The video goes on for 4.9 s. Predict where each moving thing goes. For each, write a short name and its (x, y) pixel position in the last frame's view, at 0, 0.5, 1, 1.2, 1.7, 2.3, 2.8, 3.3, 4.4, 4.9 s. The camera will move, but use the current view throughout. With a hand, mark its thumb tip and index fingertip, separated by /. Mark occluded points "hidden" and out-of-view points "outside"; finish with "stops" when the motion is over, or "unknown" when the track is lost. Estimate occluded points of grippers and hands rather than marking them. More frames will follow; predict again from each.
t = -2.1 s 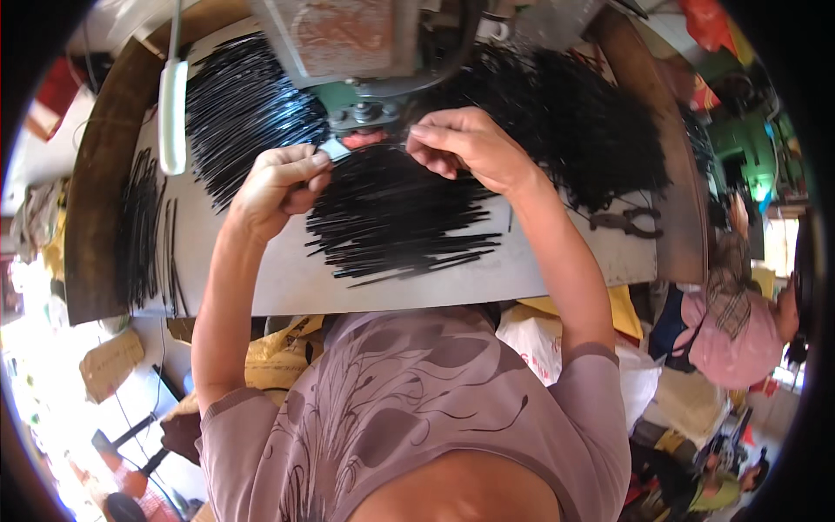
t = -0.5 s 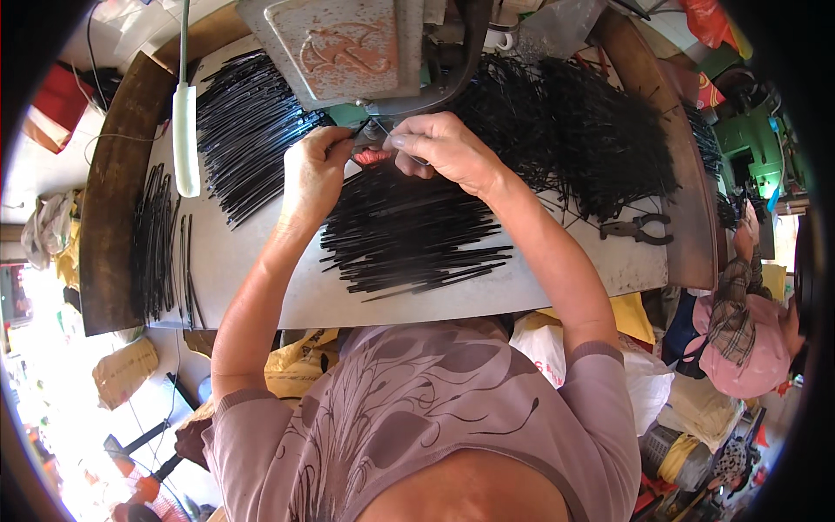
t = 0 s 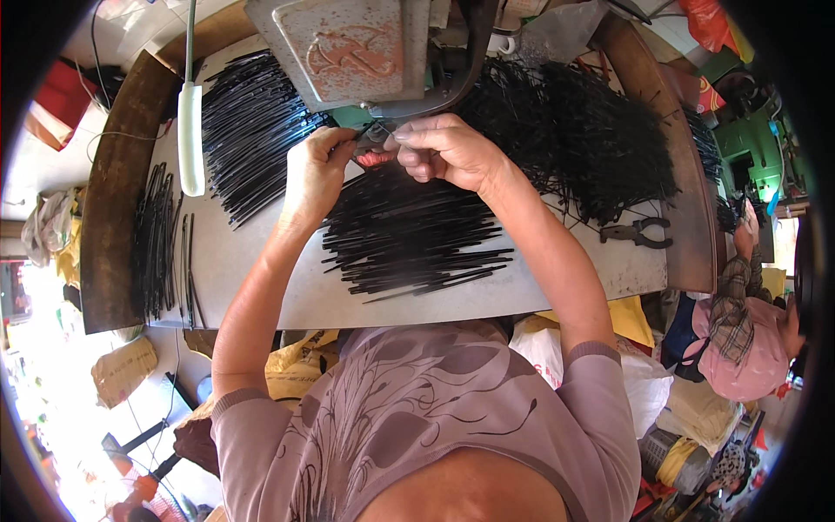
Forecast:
short black metal strut: (363, 132) (383, 137) (385, 179) (381, 183) (381, 197) (390, 179) (396, 179) (438, 199) (443, 148) (436, 142)
short thin hooked wire: (389, 132) (395, 166) (402, 202) (404, 206) (404, 225) hidden hidden hidden hidden hidden
left hand: (350, 147)/(351, 140) (377, 149)/(378, 153) (372, 155)/(379, 166) (367, 161)/(377, 171) (369, 170)/(373, 185) (371, 182)/(375, 199) (358, 169)/(367, 179) (410, 209)/(415, 214) (322, 170)/(321, 159) (323, 180)/(315, 169)
right hand: (399, 134)/(390, 149) (415, 135)/(406, 146) (419, 177)/(427, 174) (424, 163)/(434, 158) (423, 184)/(440, 188) (420, 173)/(439, 176) (430, 184)/(429, 190) (448, 162)/(447, 160) (442, 141)/(450, 155) (438, 142)/(448, 156)

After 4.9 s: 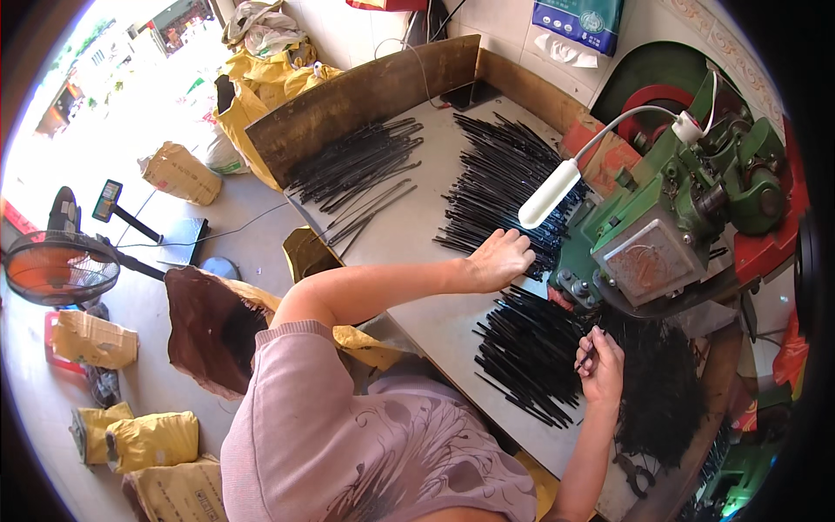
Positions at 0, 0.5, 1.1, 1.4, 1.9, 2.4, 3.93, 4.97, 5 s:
short black metal strut: (598, 326) (588, 325) (575, 324) (574, 323) (572, 322) (574, 321) hidden hidden hidden
long black umbrella rib: hidden hidden (517, 272) (516, 271) (516, 271) (517, 274) (583, 286) (524, 323) (517, 317)
left hand: (514, 274)/(518, 263) (533, 272)/(550, 265) (550, 276)/(565, 269) (551, 278)/(565, 270) (552, 278)/(565, 269) (551, 278)/(565, 270) (568, 257)/(565, 265) (561, 278)/(561, 281) (560, 281)/(559, 282)
right hand: (599, 327)/(594, 340) (599, 322)/(595, 334) (588, 301)/(576, 314) (587, 297)/(574, 308) (584, 296)/(573, 307) (584, 294)/(574, 308) (615, 297)/(607, 291) (626, 388)/(628, 383) (622, 380)/(625, 374)

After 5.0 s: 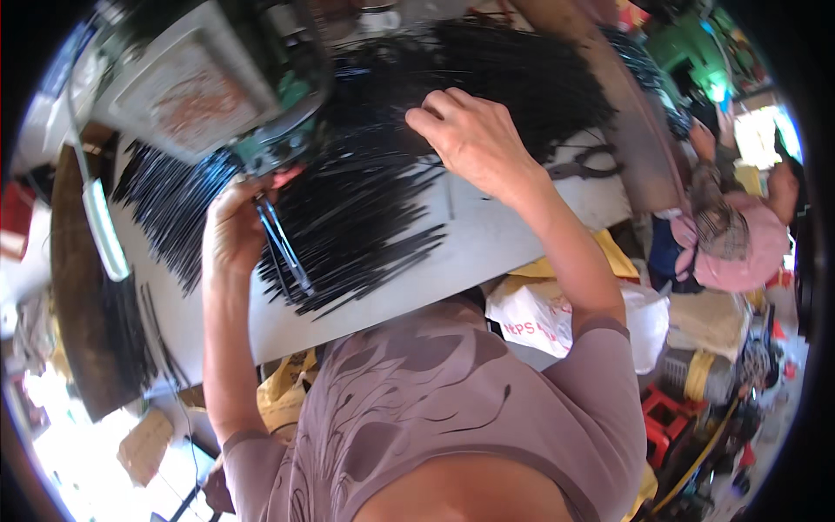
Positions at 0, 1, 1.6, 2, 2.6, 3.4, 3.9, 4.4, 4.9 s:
long black umbrella rib: (278, 243) (266, 234) (266, 236) (277, 226) (275, 226) (158, 330) stops
long thin metal wire: hidden (363, 195) (348, 223) (328, 230) (308, 235) hidden hidden hidden hidden
short black metal strut: hidden hidden hidden hidden hidden hidden (276, 189) (273, 176) (264, 154)
short thin hooked wire: hidden hidden hidden hidden hidden hidden (362, 139) (308, 154) (280, 147)
left hand: (254, 180)/(258, 177) (274, 187)/(266, 172) (269, 186)/(271, 197) (275, 172)/(279, 182) (272, 170)/(270, 182) (237, 233)/(238, 222) (278, 206)/(278, 204) (272, 191)/(271, 188) (259, 171)/(257, 161)
right hand: (434, 132)/(428, 126) (277, 145)/(280, 156) (284, 155)/(289, 171) (276, 153)/(282, 169) (347, 126)/(350, 126) (404, 102)/(403, 95) (388, 139)/(391, 133) (319, 154)/(322, 158) (290, 149)/(291, 157)

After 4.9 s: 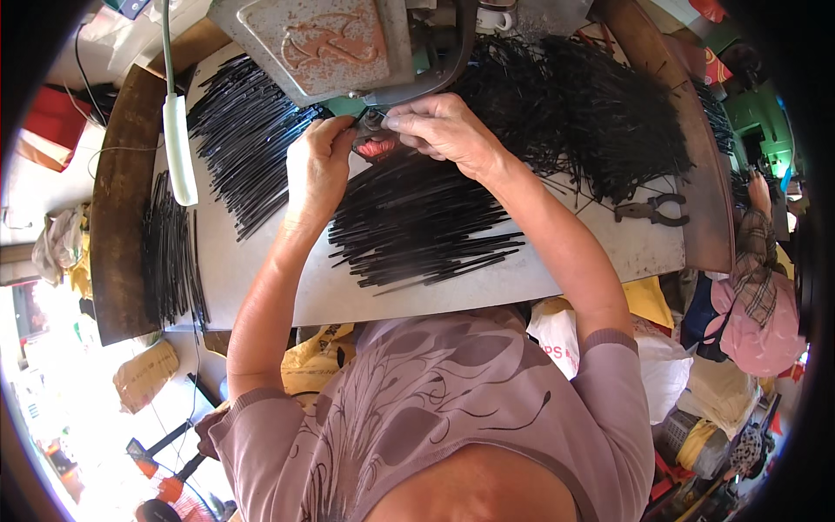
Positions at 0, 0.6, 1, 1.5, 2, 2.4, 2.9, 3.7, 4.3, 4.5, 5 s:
short black metal strut: (360, 117) (350, 121) (344, 123) (360, 123) (361, 120) (395, 123) (437, 129) (442, 117) (446, 108) stops
left hand: (351, 133)/(351, 123) (335, 152)/(336, 141) (349, 156)/(354, 142) (350, 141)/(351, 127) (352, 135)/(355, 119) (386, 172)/(391, 158) (329, 173)/(324, 159) (376, 152)/(377, 142) (351, 140)/(347, 127) (354, 141)/(350, 129) (356, 134)/(351, 121)
right hand: (392, 120)/(389, 127) (398, 116)/(393, 122) (397, 117)/(393, 122) (393, 119)/(388, 124) (392, 118)/(388, 124) (398, 122)/(393, 137) (432, 110)/(429, 123) (459, 99)/(453, 95) (417, 105)/(411, 101) (418, 102)/(415, 100) (411, 102)/(408, 92)

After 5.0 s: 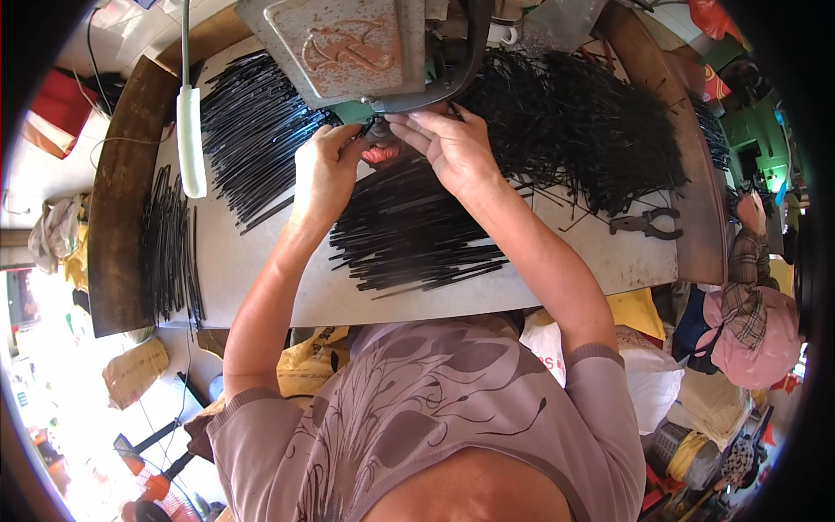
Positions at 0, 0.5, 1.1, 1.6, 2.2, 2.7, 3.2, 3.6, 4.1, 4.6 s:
short black metal strut: (445, 114) (444, 112) (409, 162) (424, 130) hidden hidden hidden hidden hidden hidden
long black umbrella rib: (318, 175) (317, 177) (350, 217) (379, 165) (387, 117) (384, 117) (382, 116) (384, 120) (411, 150) (320, 206)
left hand: (360, 140)/(356, 126) (361, 136)/(360, 123) (358, 198)/(360, 210) (378, 190)/(365, 166) (347, 116)/(357, 123) (345, 117)/(359, 122) (345, 119)/(359, 125) (346, 123)/(363, 127) (328, 125)/(339, 124) (335, 146)/(343, 146)
right hand: (416, 110)/(414, 100) (415, 112)/(413, 102) (389, 171)/(399, 170) (409, 134)/(396, 130) (428, 96)/(417, 93) (431, 95)/(418, 96) (429, 96)/(417, 97) (429, 101)/(418, 98) (543, 171)/(539, 156) (506, 161)/(508, 148)

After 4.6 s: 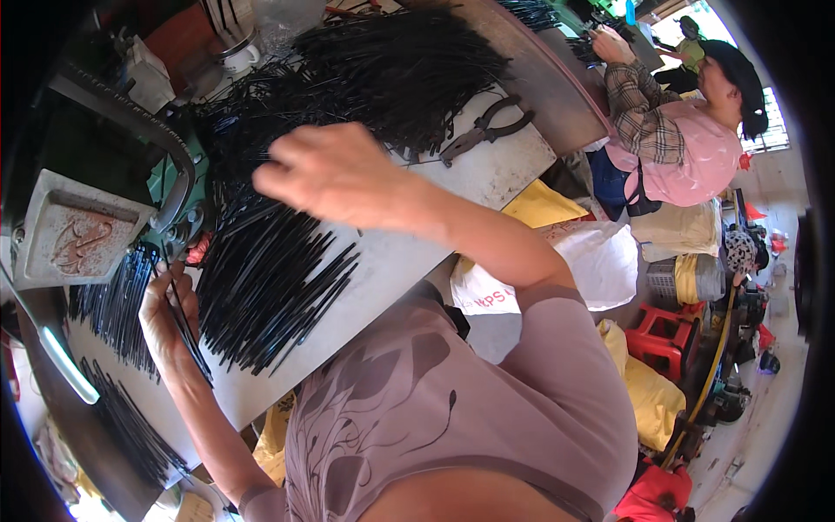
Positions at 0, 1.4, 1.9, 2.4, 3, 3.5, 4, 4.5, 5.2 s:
long black umbrella rib: (187, 326) (185, 322) (186, 322) (189, 318) (187, 316) (156, 386) (166, 422) stops
long thin metal wire: hidden (239, 261) (246, 265) (231, 300) (218, 317) (170, 385) (152, 415) stops
left hand: (165, 270)/(171, 265) (189, 266)/(183, 248) (189, 266)/(186, 255) (190, 257)/(194, 266) (188, 248)/(180, 258) (148, 351)/(134, 346) (212, 258)/(209, 246) (210, 262)/(203, 260) (194, 267)/(203, 260)
right hand: (292, 184)/(285, 172) (188, 224)/(197, 235) (187, 224)/(196, 235) (186, 233)/(194, 246) (194, 226)/(205, 238) (277, 141)/(280, 146) (268, 162)/(249, 165) (272, 167)/(268, 165) (252, 244)/(247, 237)

